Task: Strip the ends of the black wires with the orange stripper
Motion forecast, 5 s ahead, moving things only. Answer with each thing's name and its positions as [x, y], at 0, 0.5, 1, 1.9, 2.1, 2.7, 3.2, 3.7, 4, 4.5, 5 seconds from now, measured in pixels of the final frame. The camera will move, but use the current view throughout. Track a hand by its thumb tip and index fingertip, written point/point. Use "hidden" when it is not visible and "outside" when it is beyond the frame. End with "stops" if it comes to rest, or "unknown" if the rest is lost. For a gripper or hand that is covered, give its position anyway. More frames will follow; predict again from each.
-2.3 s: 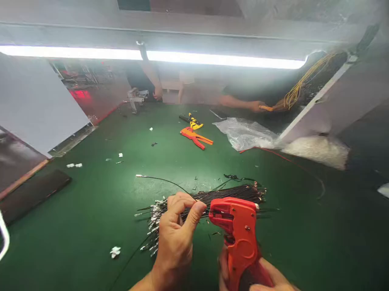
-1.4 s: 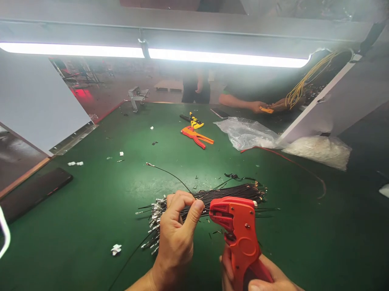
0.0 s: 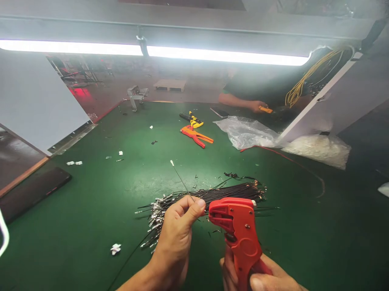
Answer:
orange and red wire stripper: [246, 245] [242, 248] [240, 247] [243, 243] [240, 248] [242, 248] [244, 245] [246, 240] [249, 233] [250, 216] [255, 223]
black wire with metal terminal: [185, 187] [192, 195] [191, 196] [203, 209] [203, 209] [204, 210] [188, 193] [188, 193] [185, 192] [190, 206] [194, 208]
left hand: [204, 197]/[199, 216] [204, 203]/[204, 219] [200, 203]/[193, 220] [207, 199]/[205, 216] [210, 199]/[204, 220] [204, 199]/[198, 219] [204, 197]/[197, 217] [204, 198]/[198, 217] [201, 195]/[195, 214] [218, 217]/[222, 221] [221, 218]/[225, 226]
right hand: outside/[239, 284] outside/[240, 290] outside/[235, 289] outside/[241, 290] [246, 288]/[233, 283] [245, 284]/[236, 283] [246, 279]/[237, 278] [247, 269]/[239, 273] [256, 271]/[231, 261] [249, 242]/[225, 216] [254, 252]/[229, 229]

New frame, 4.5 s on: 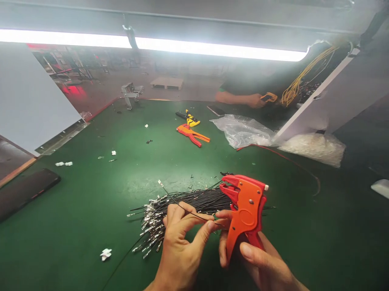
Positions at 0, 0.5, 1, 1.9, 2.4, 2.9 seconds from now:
orange and red wire stripper: [246, 218] [251, 225] [247, 223] [247, 216] [240, 221] [236, 230]
black wire with metal terminal: [184, 209] [187, 210] [187, 214] [181, 226] [155, 252] [173, 278]
left hand: [213, 220]/[216, 224] [215, 221]/[219, 229] [220, 227]/[221, 230] [209, 226]/[210, 237] [189, 217]/[198, 226] [196, 230]/[205, 238]
right hand: [244, 246]/[220, 218] [249, 256]/[224, 232] [249, 259]/[223, 234] [248, 247]/[226, 228] [263, 288]/[218, 232] outside/[221, 265]

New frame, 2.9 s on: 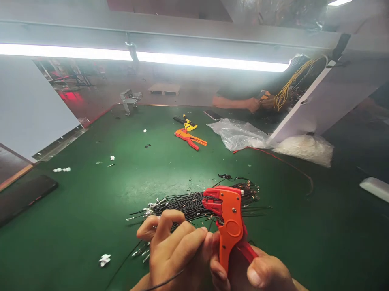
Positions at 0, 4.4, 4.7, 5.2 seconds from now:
orange and red wire stripper: [233, 229] [240, 212] [239, 212] [235, 222]
black wire with metal terminal: [173, 276] [215, 255] [217, 253] [214, 251]
left hand: [195, 230]/[203, 237] [195, 241]/[212, 256] [198, 240]/[212, 253] [193, 240]/[212, 250]
right hand: [257, 290]/[219, 263] [245, 236]/[238, 256] [243, 239]/[237, 254] [242, 250]/[231, 270]

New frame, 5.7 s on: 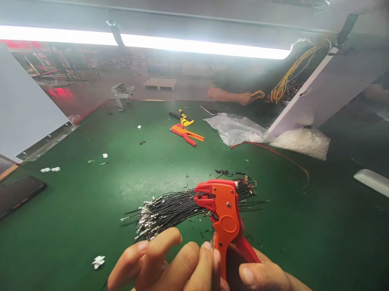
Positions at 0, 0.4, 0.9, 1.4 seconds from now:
orange and red wire stripper: [228, 225] [227, 231] stops
left hand: [192, 244]/[206, 254] [196, 255]/[213, 255] [204, 255]/[214, 260] [213, 253]/[212, 261]
right hand: [249, 279]/[218, 272] outside/[224, 290] [241, 275]/outside [235, 270]/[226, 289]

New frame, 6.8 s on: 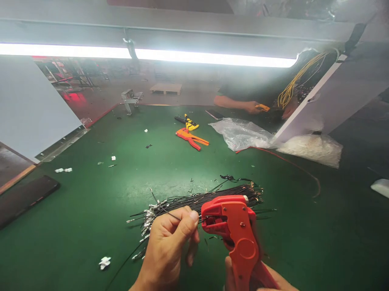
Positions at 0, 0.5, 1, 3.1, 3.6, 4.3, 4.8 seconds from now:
orange and red wire stripper: hidden [246, 244] [243, 245] hidden hidden [242, 247] [239, 255]
black wire with metal terminal: [171, 215] [169, 219] [168, 217] [195, 220] [189, 223] hidden hidden
left hand: [203, 208]/[195, 245] [200, 214]/[188, 258] [203, 212]/[187, 246] [187, 195]/[203, 228] [191, 199]/[194, 241] [212, 250]/[203, 274] [226, 257]/[216, 278]

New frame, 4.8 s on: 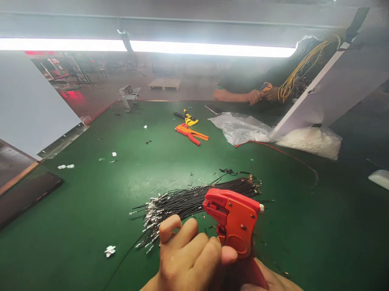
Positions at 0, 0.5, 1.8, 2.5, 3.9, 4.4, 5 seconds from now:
orange and red wire stripper: [236, 242] hidden [216, 214] stops
black wire with metal terminal: hidden [221, 243] hidden [229, 235] [225, 237] [225, 233] hidden
left hand: [223, 242]/[214, 261] [221, 245]/[211, 259] [226, 240]/[222, 248] [226, 239]/[221, 253] [223, 235]/[215, 255] [217, 233]/[215, 246] [201, 223]/[207, 243]

